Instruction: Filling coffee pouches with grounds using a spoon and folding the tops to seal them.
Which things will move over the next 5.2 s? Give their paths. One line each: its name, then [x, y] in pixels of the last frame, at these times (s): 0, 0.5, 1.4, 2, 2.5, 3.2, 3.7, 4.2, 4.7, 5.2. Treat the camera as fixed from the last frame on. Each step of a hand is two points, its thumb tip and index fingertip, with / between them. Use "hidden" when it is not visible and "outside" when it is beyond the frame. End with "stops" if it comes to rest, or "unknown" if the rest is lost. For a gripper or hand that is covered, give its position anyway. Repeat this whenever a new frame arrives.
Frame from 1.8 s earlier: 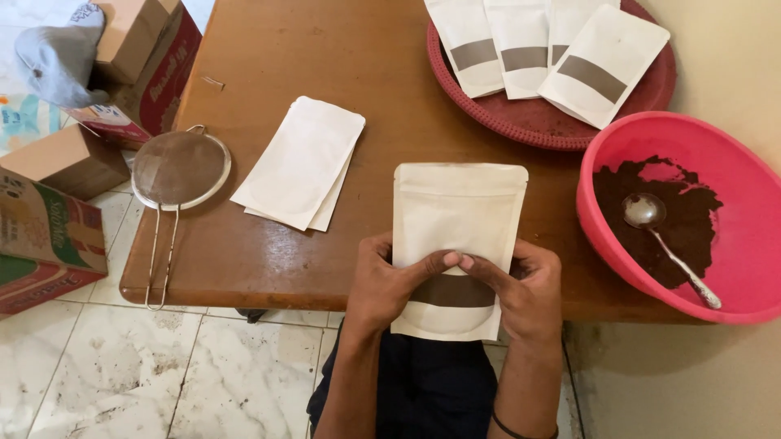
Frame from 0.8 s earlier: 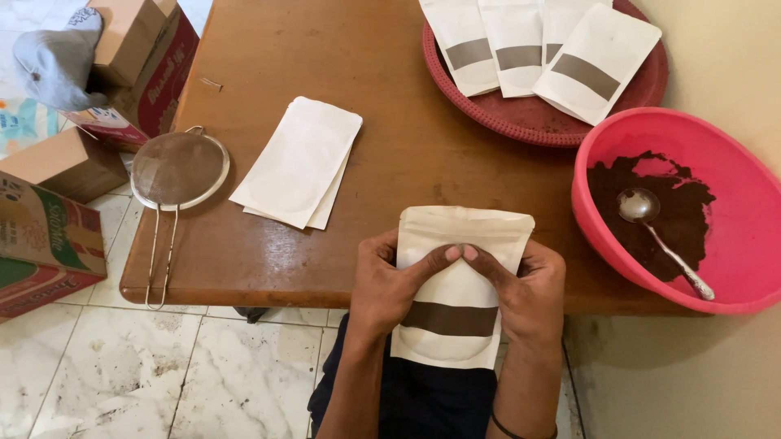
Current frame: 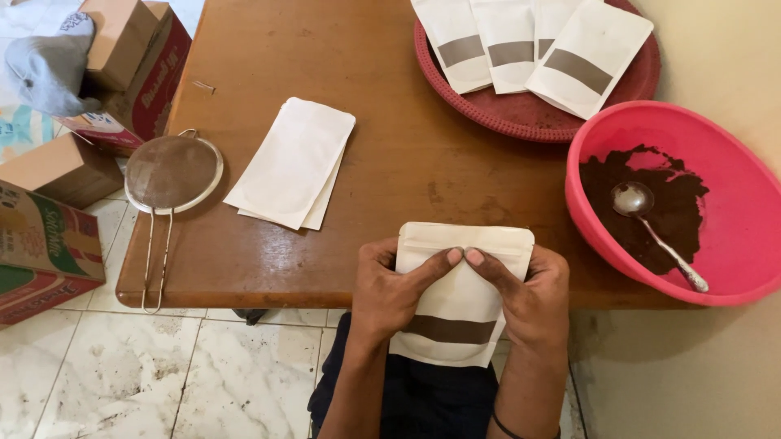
white pouch with window: [455, 296] [457, 293] [456, 286] [455, 283] [455, 280] [455, 280] [452, 279] [467, 267] [456, 248] [457, 222]
left hand: [467, 251]/[442, 269] [462, 249]/[444, 259] [455, 241]/[438, 239] [438, 236]/[423, 233] [429, 229]/[414, 227] [452, 233]/[430, 228] [451, 225]/[435, 242] [456, 243]/[438, 249] [423, 223]/[426, 265] [446, 220]/[436, 246]
right hand: [469, 251]/[477, 253] [474, 252]/[485, 245] [478, 245]/[491, 235] [487, 240]/[499, 237] [501, 234]/[509, 235] [490, 235]/[503, 228] [492, 235]/[496, 248] [527, 226]/[526, 238] [481, 233]/[485, 233] [460, 232]/[475, 217]

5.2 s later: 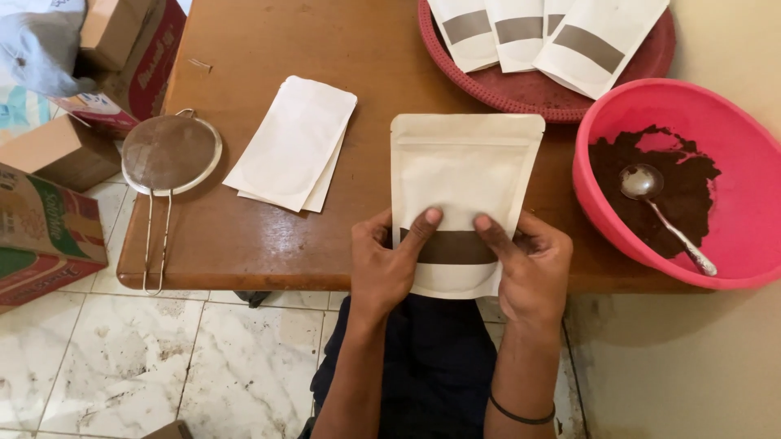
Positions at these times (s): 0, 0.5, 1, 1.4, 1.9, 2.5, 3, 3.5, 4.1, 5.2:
white pouch with window: [461, 205] [465, 185] [473, 169] [463, 162] [458, 151] [478, 133] [460, 124] [402, 141] [431, 134] [463, 176]
left hand: [451, 202]/[439, 229] [452, 216]/[437, 233] [472, 227]/[452, 224] [418, 209]/[428, 235] [441, 216]/[432, 238] [444, 217]/[441, 224] [437, 236]/[432, 168] [444, 235]/[426, 218] [408, 204]/[428, 219] [439, 220]/[428, 243]
right hand: [464, 215]/[480, 199] [452, 218]/[469, 209] [470, 214]/[479, 212] [503, 212]/[493, 220] [478, 216]/[484, 209] [485, 216]/[496, 200] [443, 232]/[456, 197] [441, 242]/[469, 185] [481, 217]/[479, 207] [476, 217]/[476, 219]

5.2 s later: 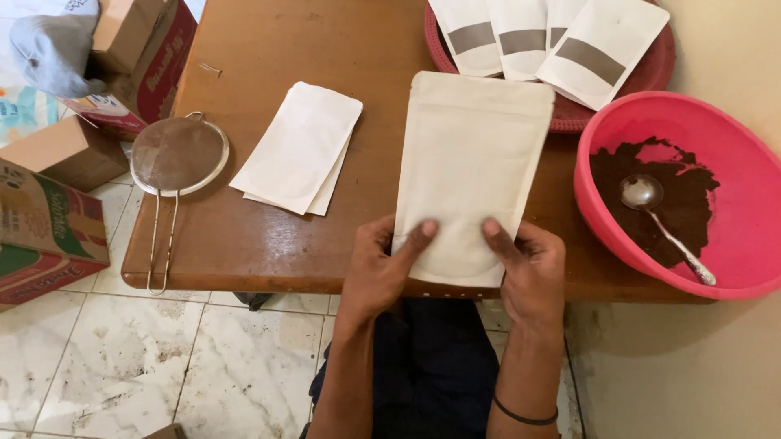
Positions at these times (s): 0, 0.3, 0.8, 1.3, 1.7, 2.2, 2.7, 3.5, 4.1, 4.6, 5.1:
white pouch with window: [467, 180] [464, 200] [465, 223] [463, 238] [459, 249] [454, 284] [448, 282] [450, 279] [456, 262] [453, 261] [434, 290]
left hand: [444, 222]/[432, 245] [466, 244]/[447, 237] [467, 246]/[447, 239] [474, 246]/[445, 246] [475, 247]/[442, 246] [477, 250]/[441, 255] [458, 237]/[435, 257] [421, 210]/[411, 263] [409, 209]/[421, 223] [391, 200]/[403, 225] [417, 167]/[405, 170]
right hand: [480, 221]/[480, 222] [465, 241]/[482, 225] [468, 247]/[490, 217] [466, 246]/[488, 222] [463, 246]/[486, 218] [458, 256]/[482, 230] [467, 229]/[477, 243] [500, 218]/[491, 248] [502, 211]/[490, 228] [561, 211]/[487, 249] [470, 337]/[444, 305]

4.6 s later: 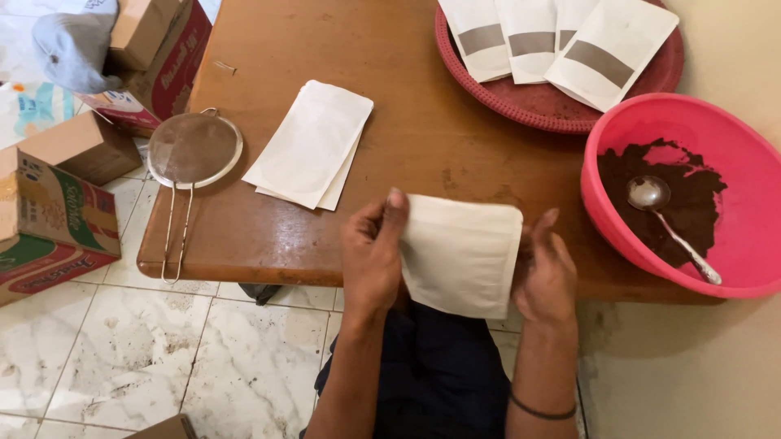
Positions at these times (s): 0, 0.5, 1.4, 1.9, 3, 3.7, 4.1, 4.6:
white pouch with window: [458, 254] [439, 282] outside [498, 35] [497, 45] stops
white paper pouch: [310, 144] [310, 144] [310, 144] [310, 144] [307, 124] [500, 179] [557, 225] [477, 205]
left hand: [397, 194]/[408, 219] [423, 161]/[411, 164] [499, 39]/[489, 29] [479, 67]/[460, 44] [341, 160]/[258, 78] [560, 223]/[481, 84] [611, 276]/[602, 141] [571, 223]/[641, 205]
right hand: [564, 205]/[491, 243] [473, 331]/[447, 300] [544, 58]/[557, 30] [511, 83]/[520, 70] [359, 103]/[388, 84] [524, 208]/[527, 198] [602, 226]/[604, 183] [567, 218]/[576, 217]

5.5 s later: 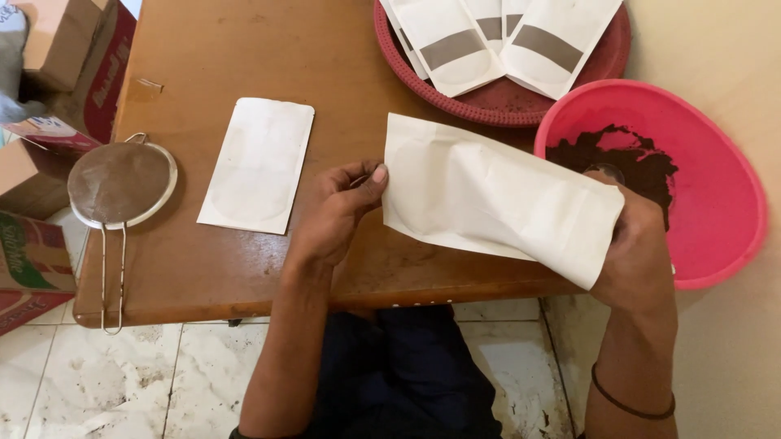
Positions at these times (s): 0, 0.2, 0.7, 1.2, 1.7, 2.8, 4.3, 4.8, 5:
white paper pouch: [494, 198] [493, 199] [481, 201] [431, 226] [393, 230] [411, 271] [395, 276] [411, 264] [400, 250]
pink plastic bowl: [653, 180] [653, 180] [653, 180] [653, 180] [558, 204] [475, 170] stops
metal spoon: [604, 172] [604, 172] [604, 172] [604, 172] [604, 172] [515, 214] [536, 203] [497, 227] [499, 203]
left hand: [386, 171]/[398, 175] [376, 168]/[381, 166] [489, 286]/[456, 142] [445, 217]/[411, 156] [435, 273]/[362, 152] [418, 322]/[437, 222] [418, 308]/[418, 225] [441, 302]/[428, 205] [428, 297]/[414, 191]
right hand: [553, 222]/[561, 208] [548, 223]/[559, 190] [496, 238]/[527, 180] [522, 228]/[550, 203] [470, 262]/[458, 239] [550, 237]/[568, 232] [589, 232]/[571, 219] [525, 233]/[517, 227] [513, 201]/[503, 196]

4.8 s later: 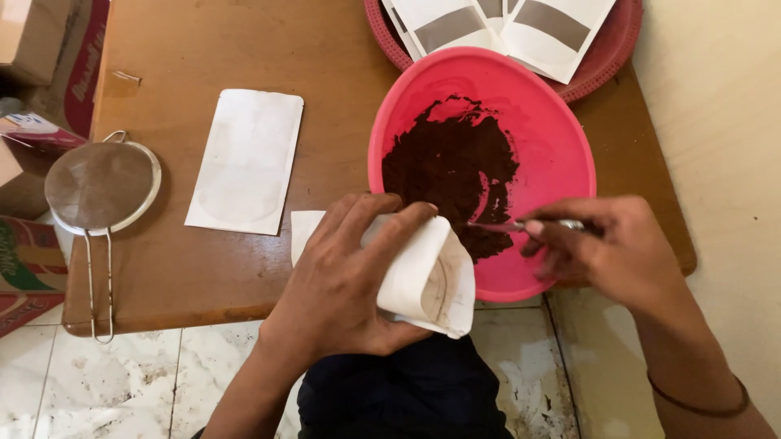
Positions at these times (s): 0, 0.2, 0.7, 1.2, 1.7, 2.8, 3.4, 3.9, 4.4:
white paper pouch: [409, 271] [397, 257] [386, 236] [423, 154] [430, 163] [302, 196] [358, 196] [401, 241] [443, 222]
metal spoon: [500, 227] [502, 202] [527, 154] [587, 129] [583, 138] [473, 112] [458, 211] [550, 197] [531, 225]
left hand: [442, 314]/[426, 211] [428, 309]/[410, 195] [412, 291]/[391, 179] [436, 208]/[438, 101] [465, 218]/[465, 106] [342, 233]/[315, 128] [394, 233]/[380, 141] [425, 291]/[405, 175] [477, 275]/[445, 143]
right hand: [530, 232]/[521, 224] [518, 198]/[507, 192] [586, 136]/[582, 131] [688, 90]/[667, 96] [638, 108]/[627, 100] [535, 137]/[538, 120] [527, 249]/[488, 227] [580, 228]/[576, 202] [541, 223]/[530, 224]

